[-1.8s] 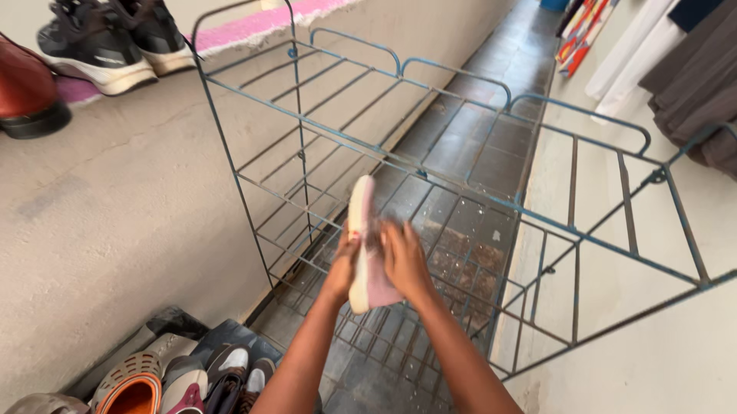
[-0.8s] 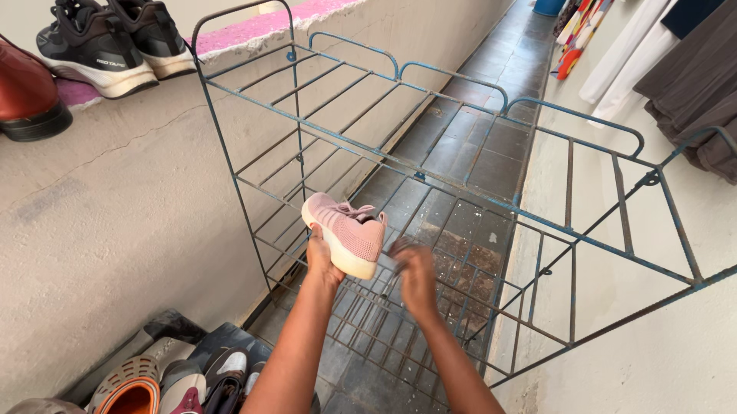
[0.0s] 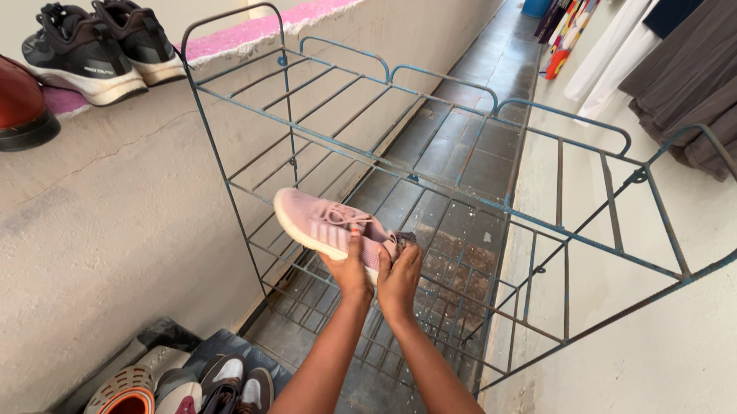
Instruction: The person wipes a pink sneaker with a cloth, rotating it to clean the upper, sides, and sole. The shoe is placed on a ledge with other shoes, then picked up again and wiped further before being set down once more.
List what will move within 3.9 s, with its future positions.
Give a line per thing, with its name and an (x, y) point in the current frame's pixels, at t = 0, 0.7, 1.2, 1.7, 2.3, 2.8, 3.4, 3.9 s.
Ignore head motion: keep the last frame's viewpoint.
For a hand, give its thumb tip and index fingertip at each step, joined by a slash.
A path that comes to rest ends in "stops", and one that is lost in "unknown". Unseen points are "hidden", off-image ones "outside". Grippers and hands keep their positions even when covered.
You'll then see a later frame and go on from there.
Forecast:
pink lace-up sneaker with white stripes: (334, 230) (341, 249) (360, 265) (364, 283) (367, 279) (364, 279) (366, 277) (360, 269)
dark checkered cloth: (403, 243) (395, 287) (363, 243) (363, 249) (380, 201) (395, 205) (387, 201) (380, 201)
left hand: (356, 235)/(323, 230) (314, 227)/(320, 221) (334, 235)/(363, 237) (339, 235)/(364, 238) (338, 234)/(369, 237) (341, 236)/(350, 233) (339, 233)/(351, 227) (334, 224)/(353, 222)
right hand: (380, 247)/(400, 246) (383, 286)/(386, 275) (362, 267)/(358, 251) (369, 256)/(365, 241) (377, 226)/(373, 207) (386, 210)/(389, 194) (381, 218)/(381, 205) (373, 213)/(376, 201)

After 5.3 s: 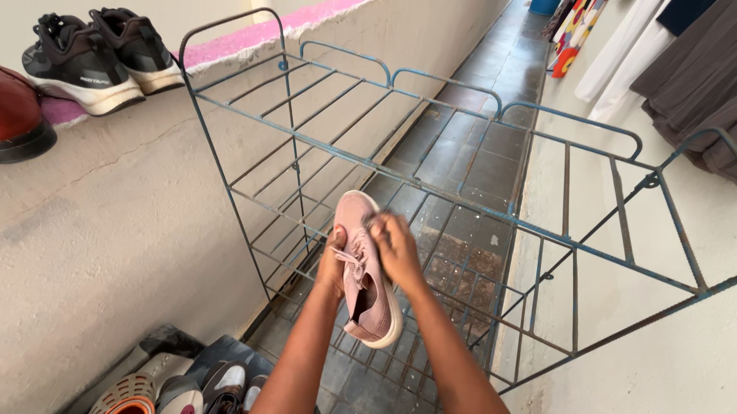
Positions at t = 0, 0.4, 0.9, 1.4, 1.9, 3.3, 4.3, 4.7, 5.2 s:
pink lace-up sneaker with white stripes: (365, 270) (365, 262) (361, 264) (352, 256) (342, 257) (336, 257) (370, 287) (364, 282) (370, 277)
dark checkered cloth: (373, 223) (390, 236) (399, 244) (358, 253) (360, 269) (403, 267) (397, 224) (382, 259) (385, 241)
left hand: (336, 227)/(348, 224) (338, 221)/(338, 217) (338, 237)/(357, 234) (330, 235)/(356, 236) (314, 233)/(338, 230) (293, 242)/(322, 235) (356, 241)/(359, 236) (331, 231)/(343, 233) (331, 231)/(345, 230)
right hand: (375, 231)/(376, 222) (376, 242)/(388, 227) (394, 219)/(398, 220) (359, 267)/(356, 253) (368, 273)/(362, 264) (398, 277)/(399, 265) (402, 227)/(399, 219) (385, 257)/(387, 254) (387, 249)/(392, 248)

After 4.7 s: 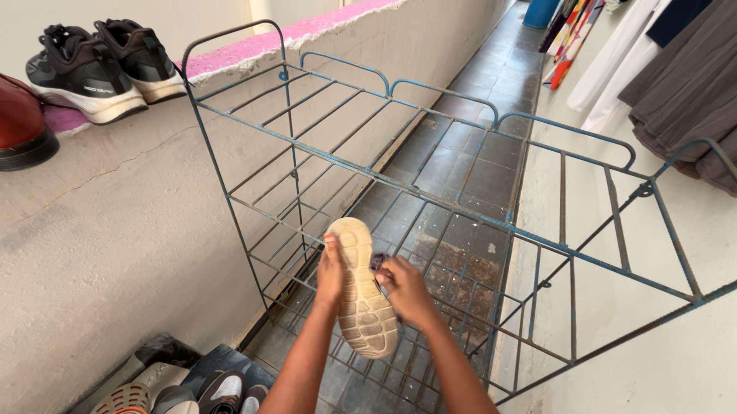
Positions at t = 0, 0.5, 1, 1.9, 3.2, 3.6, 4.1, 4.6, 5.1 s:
pink lace-up sneaker with white stripes: (362, 289) (367, 283) (373, 256) (356, 252) (367, 266) (359, 270) (357, 260) (377, 275) (365, 264)
dark checkered cloth: (379, 266) (382, 247) (404, 268) (376, 238) (394, 317) (394, 310) (355, 251) (380, 240) (377, 252)
left hand: (329, 237)/(340, 240) (329, 238)/(342, 237) (388, 285)/(375, 259) (367, 258)/(367, 255) (356, 274)/(346, 245) (361, 271)/(344, 253) (353, 258)/(355, 246) (372, 270)/(370, 257) (364, 272)/(364, 260)
right hand: (382, 263)/(385, 260) (384, 255)/(389, 254) (399, 245)/(400, 239) (385, 244)/(382, 236) (380, 262)/(381, 269) (385, 265)/(389, 265) (365, 263)/(365, 239) (385, 230)/(383, 219) (378, 258)/(381, 257)

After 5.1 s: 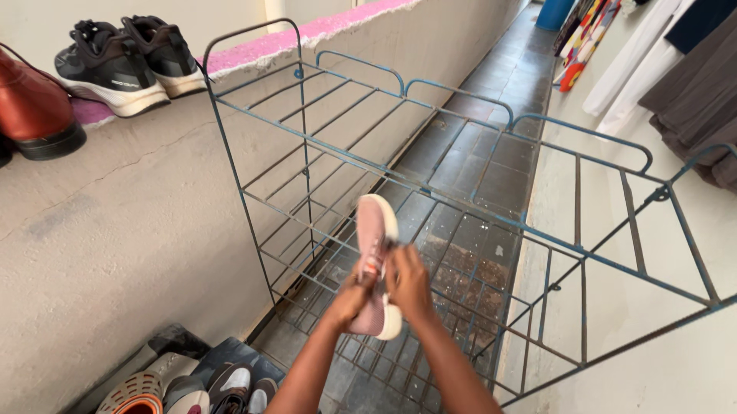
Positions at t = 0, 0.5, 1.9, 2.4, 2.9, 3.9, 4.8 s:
pink lace-up sneaker with white stripes: (375, 265) (372, 271) (384, 279) (375, 281) (377, 259) (366, 261) (370, 268)
dark checkered cloth: (389, 253) (382, 277) (392, 257) (375, 267) (384, 262) (387, 264) (373, 256)
left hand: (375, 272)/(375, 261) (372, 277)/(368, 260) (396, 292)/(370, 240) (394, 291)/(364, 243) (390, 289)/(362, 234) (374, 277)/(357, 226) (370, 284)/(365, 242)
right hand: (390, 259)/(393, 258) (387, 283)/(390, 284) (387, 266)/(394, 253) (384, 271)/(386, 267) (391, 255)/(393, 258) (396, 265)/(390, 261) (390, 253)/(388, 249)

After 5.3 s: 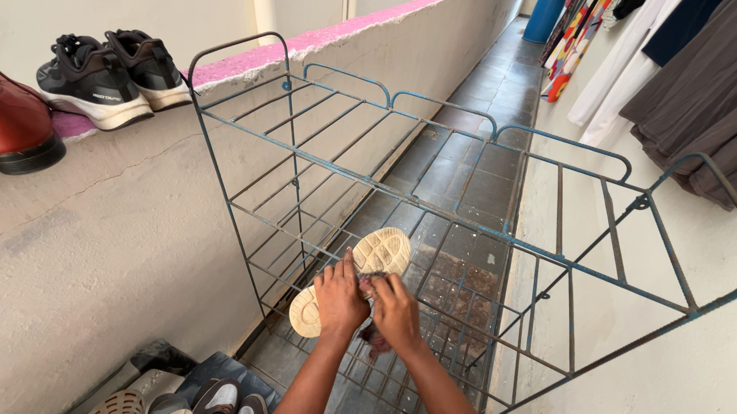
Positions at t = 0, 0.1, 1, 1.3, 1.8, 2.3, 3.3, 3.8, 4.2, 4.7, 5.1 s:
pink lace-up sneaker with white stripes: (357, 276) (360, 276) (368, 274) (385, 276) (368, 277) (364, 268) (346, 260) (347, 260) (361, 261) stops
dark checkered cloth: (371, 301) (393, 261) (395, 315) (414, 295) (409, 294) (360, 282) (356, 291) (364, 310) (366, 269) (370, 279) (373, 269)
left hand: (359, 291)/(345, 245) (357, 299)/(347, 248) (372, 302)/(352, 246) (359, 284)/(358, 265) (354, 283)/(350, 282) (339, 269)/(349, 269) (325, 261)/(332, 256) (323, 262)/(329, 260) (342, 260)/(347, 262) (350, 262)/(347, 263) (351, 259)/(346, 260)
right hand: (387, 285)/(379, 276) (405, 265)/(400, 258) (402, 263)/(400, 266) (424, 251)/(408, 252) (419, 248)/(411, 258) (364, 279)/(365, 275) (363, 288)/(356, 277) (372, 287)/(369, 278) (369, 271)/(368, 260) (373, 278)/(372, 270) (379, 270)/(378, 257)

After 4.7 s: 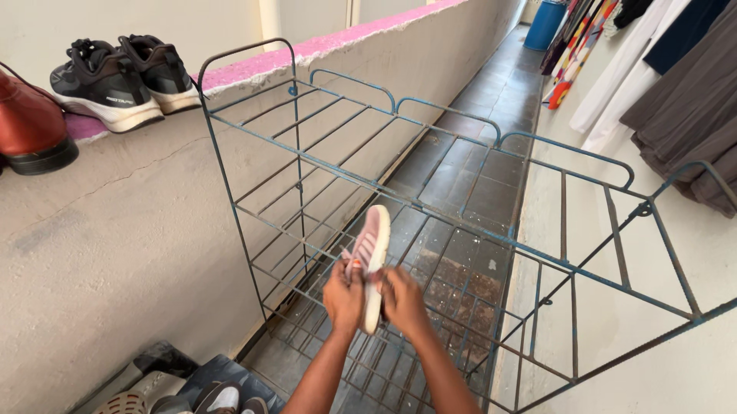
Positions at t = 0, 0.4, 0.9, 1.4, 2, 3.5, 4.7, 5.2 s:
pink lace-up sneaker with white stripes: (370, 265) (372, 260) (366, 256) (351, 254) (348, 246) outside outside outside
dark checkered cloth: (378, 281) (380, 271) (375, 277) (400, 325) (360, 331) (18, 269) (31, 252) (34, 265)
left hand: (357, 264)/(354, 265) (359, 260)/(353, 262) (351, 254)/(345, 256) (344, 256)/(334, 257) (362, 283)/(326, 252) outside outside outside
right hand: (381, 280)/(379, 272) (386, 272)/(386, 259) (385, 284)/(379, 269) (395, 295)/(391, 290) (368, 279)/(351, 277) outside outside outside

